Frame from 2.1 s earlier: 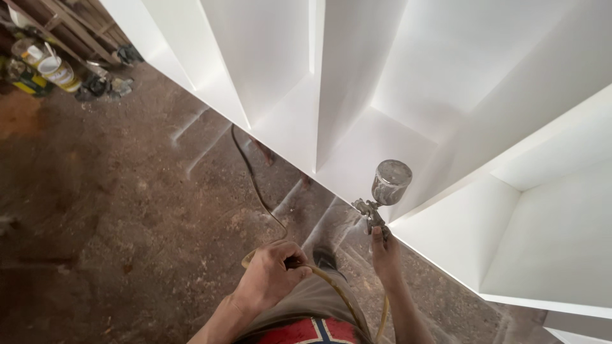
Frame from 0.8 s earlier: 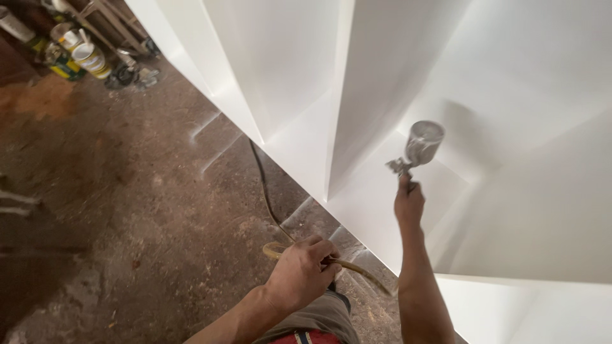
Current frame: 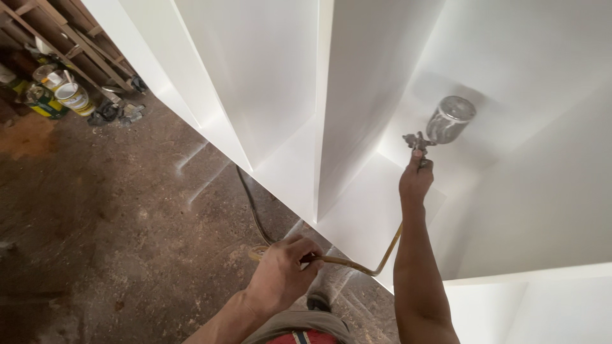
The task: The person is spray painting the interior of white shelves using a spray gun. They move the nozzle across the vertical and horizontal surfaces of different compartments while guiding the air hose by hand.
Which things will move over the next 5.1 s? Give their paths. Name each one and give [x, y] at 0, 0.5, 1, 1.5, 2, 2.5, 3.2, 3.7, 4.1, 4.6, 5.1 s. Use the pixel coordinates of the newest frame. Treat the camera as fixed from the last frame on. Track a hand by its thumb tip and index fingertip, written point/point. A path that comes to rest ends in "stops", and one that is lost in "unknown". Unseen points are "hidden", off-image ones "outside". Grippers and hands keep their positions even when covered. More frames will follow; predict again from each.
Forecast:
metal spray gun with paint cup: [435, 134] [374, 200] [478, 106] [391, 193] [493, 115] [424, 144] [515, 98] [428, 164] [515, 88] [437, 144] [543, 70]
yellow air hose: [330, 260] [340, 275] [340, 252] [354, 276] [342, 254] [350, 260] [347, 251] [365, 268] [353, 255] [360, 257] [359, 240]
left hand: [320, 265]/[316, 261] [331, 275]/[328, 270] [327, 257]/[324, 254] [344, 273]/[341, 270] [330, 255]/[326, 254] [338, 261]/[334, 257] [337, 253]/[333, 251] [358, 264]/[353, 262] [342, 256]/[338, 255] [348, 255]/[344, 251] [341, 242]/[339, 236]
right hand: [416, 154]/[411, 165] [386, 234]/[376, 242] [447, 127]/[443, 139] [415, 233]/[393, 230] [458, 139]/[456, 149] [436, 187]/[412, 189] [476, 118]/[469, 130] [458, 215]/[421, 197] [492, 114]/[473, 124] [475, 205]/[430, 172] [556, 67]/[509, 79]

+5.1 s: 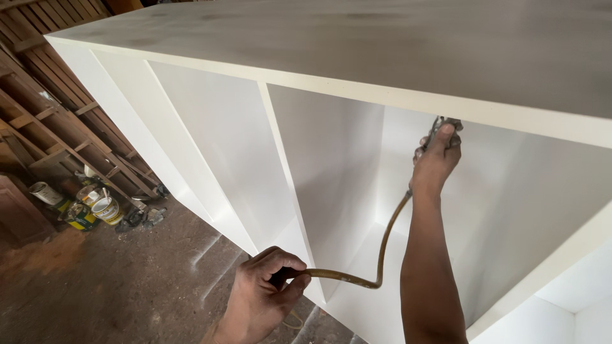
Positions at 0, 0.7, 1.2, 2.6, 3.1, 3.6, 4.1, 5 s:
metal spray gun with paint cup: [447, 125] [411, 166] [475, 325] outside outside outside outside outside
yellow air hose: [320, 273] [290, 307] outside outside [236, 331] [178, 340] [176, 324] [185, 336]
left hand: [306, 276]/[302, 271] [273, 304]/[273, 299] [240, 335]/[239, 331] outside [229, 320]/[235, 317] [176, 334]/[187, 325] [169, 326]/[187, 314] [177, 337]/[187, 325]
right hand: [450, 122]/[430, 134] [399, 212]/[389, 202] outside outside outside outside outside outside

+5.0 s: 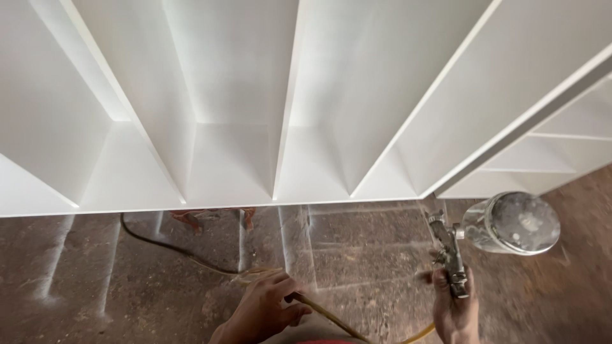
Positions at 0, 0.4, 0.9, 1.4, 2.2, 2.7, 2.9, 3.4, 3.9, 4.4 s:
metal spray gun with paint cup: [473, 232] [450, 215] [501, 154] [553, 83] [379, 198] [349, 204] [340, 201] [372, 201] [603, 120] [529, 124]
yellow air hose: [311, 304] [312, 272] [278, 226] [276, 217] [303, 255] [309, 263] [302, 257] [282, 256] [282, 204] [286, 208]
left hand: [308, 311]/[298, 299] [308, 275]/[299, 268] [265, 223]/[270, 216] [265, 217]/[269, 212] [324, 235]/[332, 223] [337, 243]/[346, 236] [329, 235]/[335, 230] [305, 245]/[319, 224] [268, 201]/[274, 193] [275, 203]/[276, 200]
right hand: [439, 272]/[438, 257] [430, 251]/[418, 245] [453, 188]/[461, 180] [502, 127]/[529, 136] [359, 237]/[356, 244] [337, 261]/[338, 253] [333, 261]/[336, 251] [348, 245]/[342, 246] [568, 153]/[551, 164] [465, 161]/[482, 172]

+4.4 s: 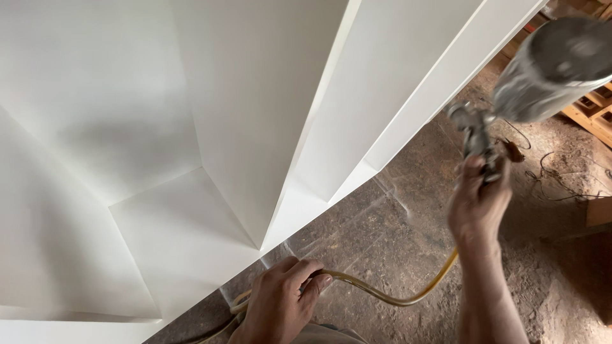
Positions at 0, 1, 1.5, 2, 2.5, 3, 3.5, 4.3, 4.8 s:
metal spray gun with paint cup: [505, 107] [351, 201] [431, 139] [549, 51] [409, 134] [326, 187] [309, 156] [298, 168] hidden
yellow air hose: [339, 276] [340, 287] [344, 273] [354, 264] [343, 271] [332, 273] [315, 251] [306, 238] [311, 229]
left hand: [327, 279]/[322, 274] [333, 294]/[329, 286] [334, 278]/[330, 270] [345, 276]/[343, 264] [333, 278]/[331, 272] [325, 274]/[320, 274] [310, 256]/[303, 257] [300, 246]/[298, 243] [309, 239]/[305, 232]
right hand: [480, 158]/[476, 153] [351, 222]/[359, 228] [419, 177]/[423, 178] [530, 97]/[542, 81] [396, 169]/[401, 171] [329, 213]/[336, 215] [303, 180]/[309, 182] [287, 170]/[291, 168] [273, 105]/[279, 100]

